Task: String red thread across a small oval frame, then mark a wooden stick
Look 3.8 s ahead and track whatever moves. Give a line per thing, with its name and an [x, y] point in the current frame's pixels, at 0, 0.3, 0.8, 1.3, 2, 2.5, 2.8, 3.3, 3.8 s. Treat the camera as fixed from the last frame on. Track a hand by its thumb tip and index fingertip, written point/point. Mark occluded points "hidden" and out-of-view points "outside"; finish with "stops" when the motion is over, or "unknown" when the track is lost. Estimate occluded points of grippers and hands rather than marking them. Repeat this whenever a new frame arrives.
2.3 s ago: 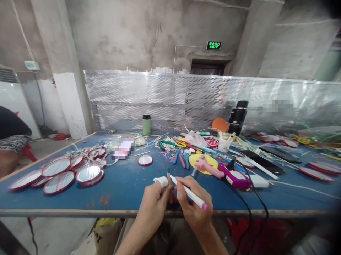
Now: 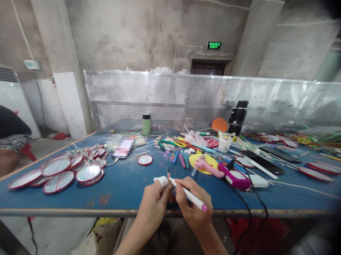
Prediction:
white marker with pink end: [189, 195] [191, 194] [191, 194] [194, 194] [181, 163] [170, 159] stops
blue marker: [175, 158] [175, 158] [175, 158] [175, 158] [175, 158] [175, 158] [175, 158] [182, 149] [189, 139]
left hand: [173, 184]/[171, 197] [174, 184]/[172, 197] [174, 184]/[171, 199] [172, 182]/[173, 189] [169, 182]/[171, 192] stops
right hand: [180, 184]/[175, 184] [181, 183]/[176, 183] [181, 183]/[176, 183] [183, 182]/[178, 178] [182, 158]/[176, 159] [171, 154]/[170, 149] unknown

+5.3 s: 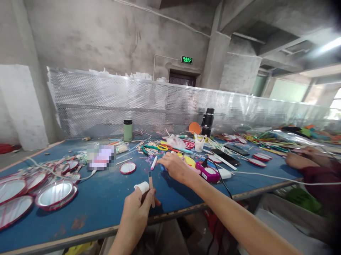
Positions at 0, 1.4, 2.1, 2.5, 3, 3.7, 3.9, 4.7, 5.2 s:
pink marker: [164, 165] [164, 165] [164, 165] [163, 163] [171, 181] [171, 189] [170, 190] [164, 171] [162, 167]
right hand: [165, 163]/[160, 165] [167, 162]/[169, 165] [166, 163]/[168, 164] [163, 159]/[165, 161] [169, 176]/[164, 173] [160, 183]/[157, 185] [160, 182]/[156, 185] [163, 163]/[162, 164] [166, 162]/[168, 166]

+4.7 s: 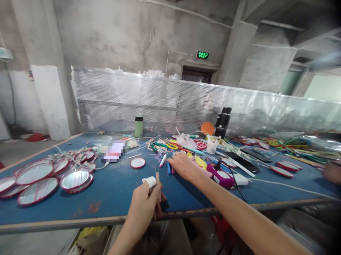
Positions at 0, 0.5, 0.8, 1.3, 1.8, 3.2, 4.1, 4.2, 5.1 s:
teal marker: hidden hidden hidden [179, 181] [178, 189] stops
right hand: [173, 162]/[171, 163] [175, 162]/[177, 166] [177, 153]/[176, 155] [170, 178]/[168, 175] [168, 183]/[165, 182] stops

